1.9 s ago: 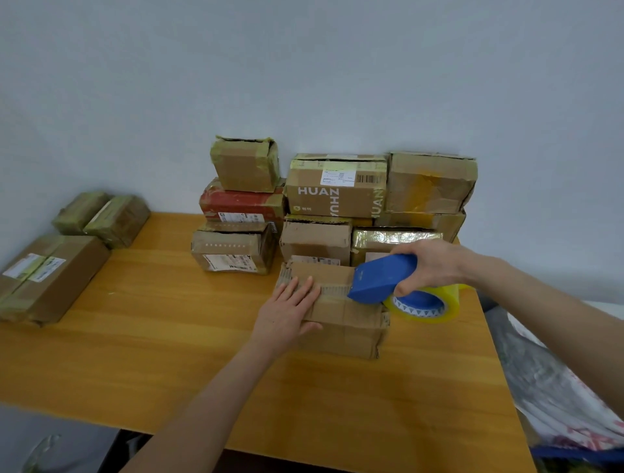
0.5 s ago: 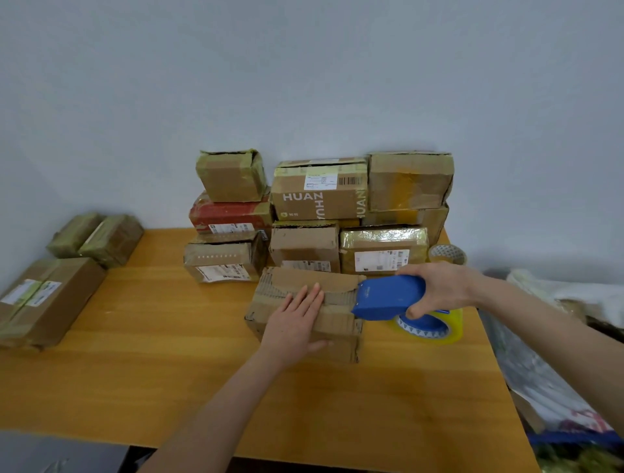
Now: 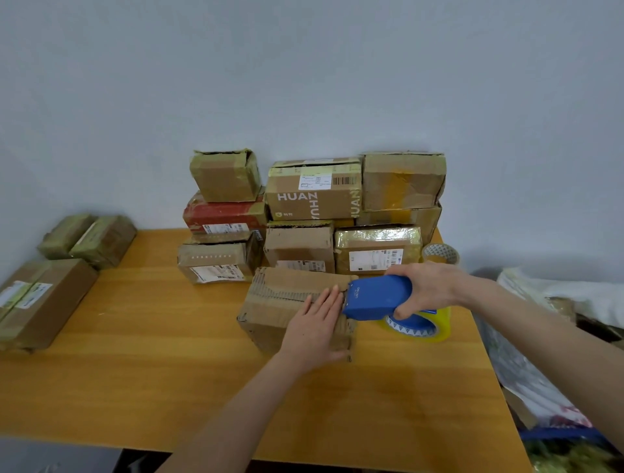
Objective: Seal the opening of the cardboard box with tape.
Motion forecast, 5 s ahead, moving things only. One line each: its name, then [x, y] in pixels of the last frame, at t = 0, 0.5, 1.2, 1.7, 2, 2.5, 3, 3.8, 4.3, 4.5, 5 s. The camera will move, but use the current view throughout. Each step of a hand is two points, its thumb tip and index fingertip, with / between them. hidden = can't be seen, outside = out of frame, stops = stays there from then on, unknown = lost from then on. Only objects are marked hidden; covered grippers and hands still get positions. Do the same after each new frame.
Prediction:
plain brown cardboard box: [296, 312] [299, 312] [293, 308] [296, 307] [295, 306] [294, 307] [295, 306] [296, 306] [334, 309] [337, 303] [327, 304]
blue tape dispenser with yellow tape roll: [398, 304] [416, 308] [401, 322] [416, 321] [424, 324] [402, 323] [402, 306] [399, 319] [391, 280] [395, 279] [412, 258]
left hand: [351, 346]/[342, 288] [348, 347]/[341, 290] [356, 334]/[352, 284] [349, 330]/[351, 287] [351, 328]/[350, 285] [351, 336]/[350, 286] [360, 331]/[350, 286] [346, 319]/[338, 285] [342, 366]/[321, 300] [330, 345]/[329, 295] [336, 284]/[313, 249]
right hand: [390, 314]/[382, 283] [420, 320]/[401, 290] [405, 342]/[392, 305] [428, 343]/[409, 308] [435, 345]/[416, 310] [396, 333]/[385, 313] [389, 309]/[392, 288] [389, 315]/[399, 305] [383, 281]/[392, 262] [387, 283]/[396, 262] [422, 274]/[407, 244]

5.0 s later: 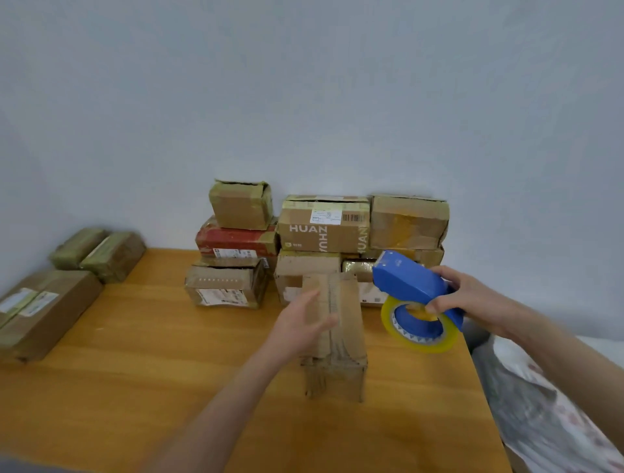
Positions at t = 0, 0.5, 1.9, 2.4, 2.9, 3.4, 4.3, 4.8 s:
blue tape dispenser with yellow tape roll: [417, 298] [388, 327] [413, 365] [402, 368] [394, 371] [395, 372] [398, 375] [420, 368]
left hand: [342, 317]/[322, 281] [334, 309]/[338, 314] [290, 351]/[291, 359] [297, 351]/[300, 338] [337, 385]/[331, 343] [336, 387]/[344, 342] stops
right hand: [427, 315]/[413, 284] [396, 344]/[378, 307] [417, 383]/[400, 342] [404, 388]/[390, 351] [396, 392]/[383, 352] [393, 396]/[386, 354] [392, 393]/[380, 360] [404, 378]/[408, 355]

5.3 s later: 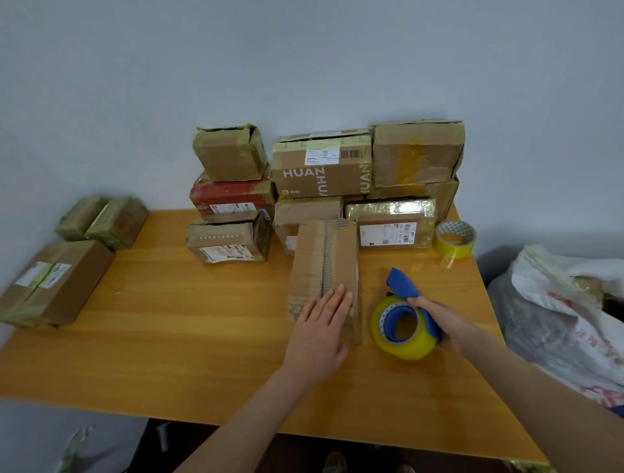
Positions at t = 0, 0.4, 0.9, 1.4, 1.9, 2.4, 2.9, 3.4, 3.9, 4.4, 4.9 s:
plain brown cardboard box: [325, 279] [324, 278] [324, 278] [324, 278] [325, 277] [312, 278] [317, 301] [341, 281] [336, 276] [328, 275] [324, 283]
blue tape dispenser with yellow tape roll: [406, 317] [416, 319] [416, 319] [416, 319] [416, 319] [416, 319] [416, 319] [416, 319] [419, 323] [409, 319] [410, 238]
left hand: [348, 338]/[348, 288] [309, 300]/[294, 270] [303, 300]/[287, 278] [303, 314]/[292, 307] [317, 312]/[299, 276] [315, 285]/[299, 263] [280, 296]/[306, 276] [346, 294]/[308, 255] [364, 317]/[353, 266] [342, 318]/[347, 266] [329, 230]/[322, 238]
right hand: [404, 301]/[407, 310] [364, 293]/[382, 271] [335, 295]/[347, 288] [347, 316]/[346, 289] [328, 310]/[342, 288] [310, 331]/[301, 308] [333, 285]/[354, 234] [350, 282]/[371, 286] [424, 325]/[451, 323] [418, 325]/[430, 323] [408, 251]/[423, 227]

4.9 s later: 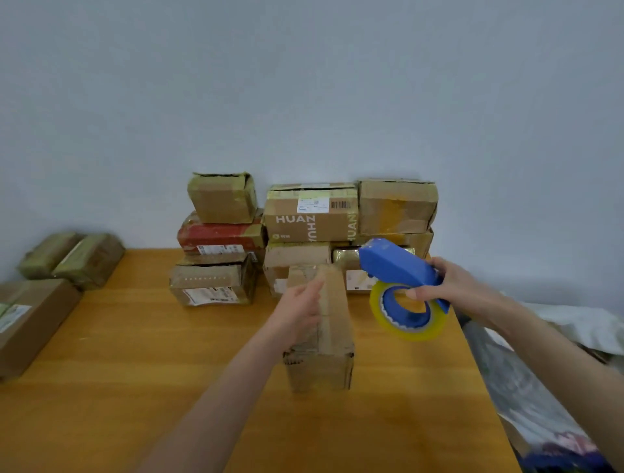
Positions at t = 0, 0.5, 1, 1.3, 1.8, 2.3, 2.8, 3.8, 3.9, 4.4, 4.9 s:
blue tape dispenser with yellow tape roll: [405, 287] [360, 307] [413, 333] [419, 343] [405, 352] [394, 357] [397, 359] [387, 362] [387, 362] [403, 344] [387, 359]
left hand: [326, 276]/[315, 283] [302, 302]/[305, 304] [243, 334]/[244, 343] [254, 342]/[257, 352] [266, 347]/[266, 363] [283, 341]/[280, 326] [336, 379]/[336, 336] [334, 377]/[335, 335] [334, 376]/[335, 336] [335, 376]/[336, 336] [314, 366]/[305, 327]
right hand: [400, 298]/[410, 276] [367, 329]/[349, 284] [417, 350]/[392, 305] [422, 362]/[404, 315] [412, 370]/[392, 324] [401, 380]/[384, 339] [399, 379]/[382, 325] [391, 376]/[366, 333] [391, 374]/[366, 333] [387, 339]/[388, 320] [387, 335]/[402, 341]

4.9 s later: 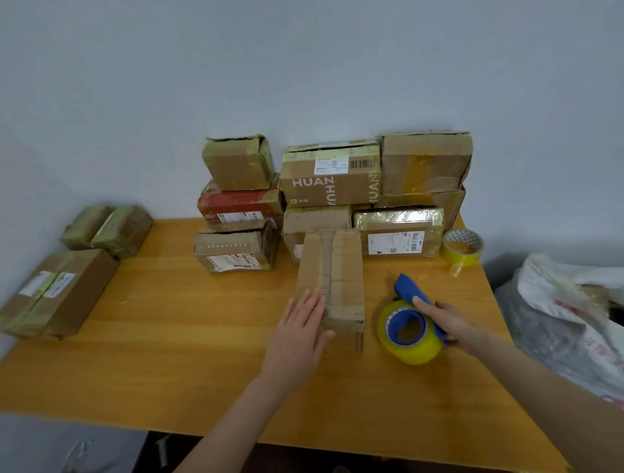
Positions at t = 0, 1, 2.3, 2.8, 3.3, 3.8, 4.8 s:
plain brown cardboard box: [331, 288] [331, 290] [335, 288] [342, 290] [303, 274] [169, 256] [67, 245]
blue tape dispenser with yellow tape roll: [409, 322] [431, 317] stops
left hand: [333, 329]/[323, 292] [293, 313]/[289, 301] [307, 327]/[306, 301] [300, 288]/[303, 297] [255, 321]/[256, 313] [74, 316]/[88, 307] outside
right hand: [410, 299]/[426, 304] [360, 309]/[368, 286] [344, 322]/[350, 303] [345, 300]/[366, 295] [306, 329]/[318, 310] [137, 312]/[159, 292] outside/[17, 245]

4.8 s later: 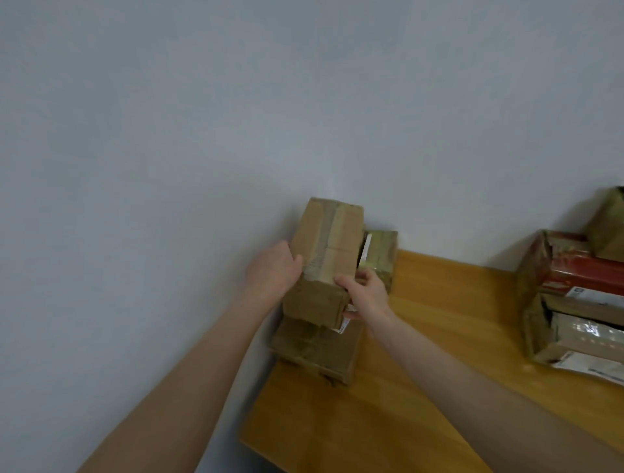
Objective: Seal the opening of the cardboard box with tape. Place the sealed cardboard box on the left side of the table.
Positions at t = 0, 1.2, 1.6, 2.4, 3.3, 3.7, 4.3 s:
plain brown cardboard box: [325, 261] [292, 269] stops
small cardboard box with white dots and label: [580, 339] [580, 339] [605, 349] outside outside outside outside
left hand: [295, 251]/[287, 253] [550, 260]/[546, 240] outside outside/[585, 371] outside outside outside
right hand: [335, 274]/[348, 272] [593, 268]/[620, 256] outside outside outside outside outside

